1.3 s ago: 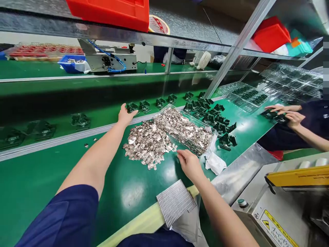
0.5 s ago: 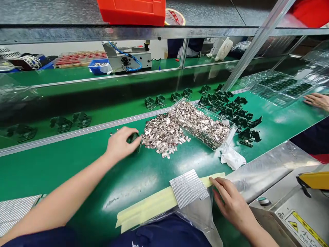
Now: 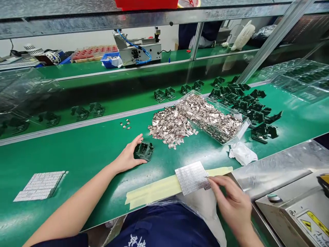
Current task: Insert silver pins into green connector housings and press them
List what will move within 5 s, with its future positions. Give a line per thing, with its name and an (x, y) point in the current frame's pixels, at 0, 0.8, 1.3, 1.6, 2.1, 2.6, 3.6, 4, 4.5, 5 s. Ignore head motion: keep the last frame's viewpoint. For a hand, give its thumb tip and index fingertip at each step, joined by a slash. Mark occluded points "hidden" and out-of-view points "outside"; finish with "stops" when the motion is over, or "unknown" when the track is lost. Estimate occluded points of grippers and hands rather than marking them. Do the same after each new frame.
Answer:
green connector housing: (143, 151) (183, 182) (185, 187) (193, 193) (205, 201) (205, 174) (219, 190) (242, 209) outside hidden
left hand: (146, 162)/(141, 136) (181, 189)/(185, 172) (185, 188)/(185, 177) (195, 197)/(194, 183) (203, 200)/(206, 186) (203, 178)/(205, 167) (212, 192)/(217, 181) (235, 211)/(243, 201) outside/(299, 243) unknown
right hand: (212, 183)/(210, 182) (187, 182)/(189, 192) (191, 188)/(194, 191) (201, 197)/(203, 201) (219, 209)/(216, 209) (206, 186)/(198, 192) (222, 194)/(219, 199) (246, 211)/(246, 220) outside unknown

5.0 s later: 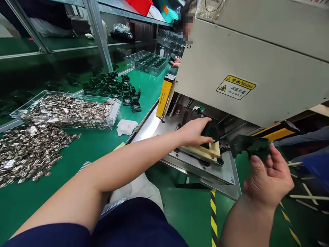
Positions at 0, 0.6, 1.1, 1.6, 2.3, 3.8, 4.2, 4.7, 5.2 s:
green connector housing: (250, 147) (206, 135) stops
green connector housing: (211, 131) (144, 157) (151, 154) outside outside stops
green connector housing: hidden hidden hidden hidden outside outside outside (5, 203) (29, 200)
left hand: (212, 142)/(213, 120) (141, 166)/(147, 148) (141, 166)/(150, 150) outside outside outside (21, 194)/(2, 191) (28, 203)/(13, 189) (28, 203)/(27, 188)
right hand: (249, 153)/(272, 145) (214, 144)/(226, 130) unknown

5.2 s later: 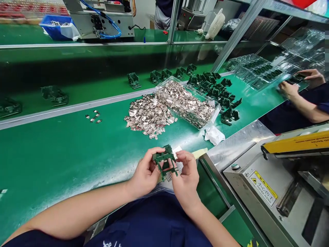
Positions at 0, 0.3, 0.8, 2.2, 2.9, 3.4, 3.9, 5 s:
green connector housing: hidden hidden hidden hidden outside outside outside (234, 190)
green connector housing: (166, 162) (167, 163) (180, 168) (182, 154) (190, 160) (230, 181) hidden outside
left hand: (164, 163)/(165, 152) (166, 164)/(166, 154) (179, 167)/(176, 157) (180, 158)/(181, 146) (185, 162)/(186, 151) (221, 183)/(223, 169) outside (236, 206)/(246, 188)
right hand: (172, 161)/(176, 159) (171, 163)/(175, 158) (192, 173)/(192, 171) (186, 160)/(183, 160) (187, 160)/(195, 158) (220, 190)/(231, 170) unknown

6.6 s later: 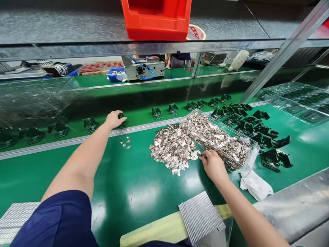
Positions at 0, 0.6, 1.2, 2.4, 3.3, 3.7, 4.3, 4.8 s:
green connector housing: (121, 118) (139, 179) (152, 186) (190, 213) (217, 214) (219, 207) (218, 205) (221, 211)
left hand: (126, 117)/(121, 111) (145, 184)/(138, 159) (160, 197)/(152, 174) (191, 215)/(190, 201) (212, 219)/(211, 203) (216, 208)/(211, 192) (215, 208)/(213, 193) (218, 215)/(216, 199)
right hand: (202, 156)/(202, 155) (208, 155)/(206, 158) (208, 169)/(207, 170) (196, 219)/(196, 221) (237, 245)/(229, 242) (218, 226)/(210, 236) (229, 237)/(222, 232) (221, 213)/(220, 216)

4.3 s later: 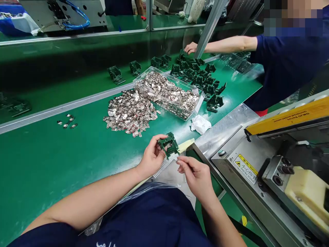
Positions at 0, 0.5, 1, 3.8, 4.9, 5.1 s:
green connector housing: hidden hidden hidden (98, 76) (111, 76) (111, 76)
green connector housing: (14, 106) (14, 106) (14, 106) (14, 106) (90, 143) (88, 152)
left hand: (168, 148)/(167, 138) (169, 151)/(169, 141) (170, 153)/(169, 143) (104, 77)/(90, 70) (96, 147)/(99, 140) (96, 160)/(77, 137)
right hand: (178, 162)/(174, 161) (172, 149)/(171, 152) (173, 148)/(179, 150) (164, 118)/(161, 120) (161, 119)/(158, 116) (161, 119)/(158, 118)

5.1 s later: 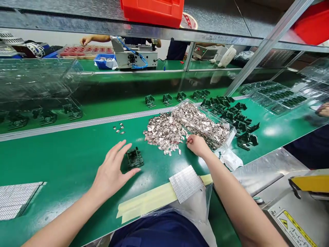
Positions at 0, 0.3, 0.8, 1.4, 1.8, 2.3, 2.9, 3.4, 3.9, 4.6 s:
green connector housing: (135, 158) (135, 157) (143, 154) (184, 174) (183, 176) (183, 180) (182, 182) (197, 196) (199, 177) (195, 174)
left hand: (137, 166)/(131, 144) (136, 166)/(128, 142) (149, 165)/(141, 155) (185, 183)/(184, 166) (183, 183)/(183, 168) (181, 183)/(183, 171) (183, 185)/(180, 174) (200, 198)/(196, 184) (202, 182)/(197, 169) (199, 178)/(193, 167)
right hand: (190, 144)/(186, 142) (190, 143)/(187, 142) (188, 147)/(186, 148) (193, 180)/(192, 178) (188, 181)/(186, 183) (188, 184)/(186, 186) (185, 182)/(190, 187) (205, 201)/(206, 200) (201, 189)/(196, 198) (186, 205)/(188, 215)

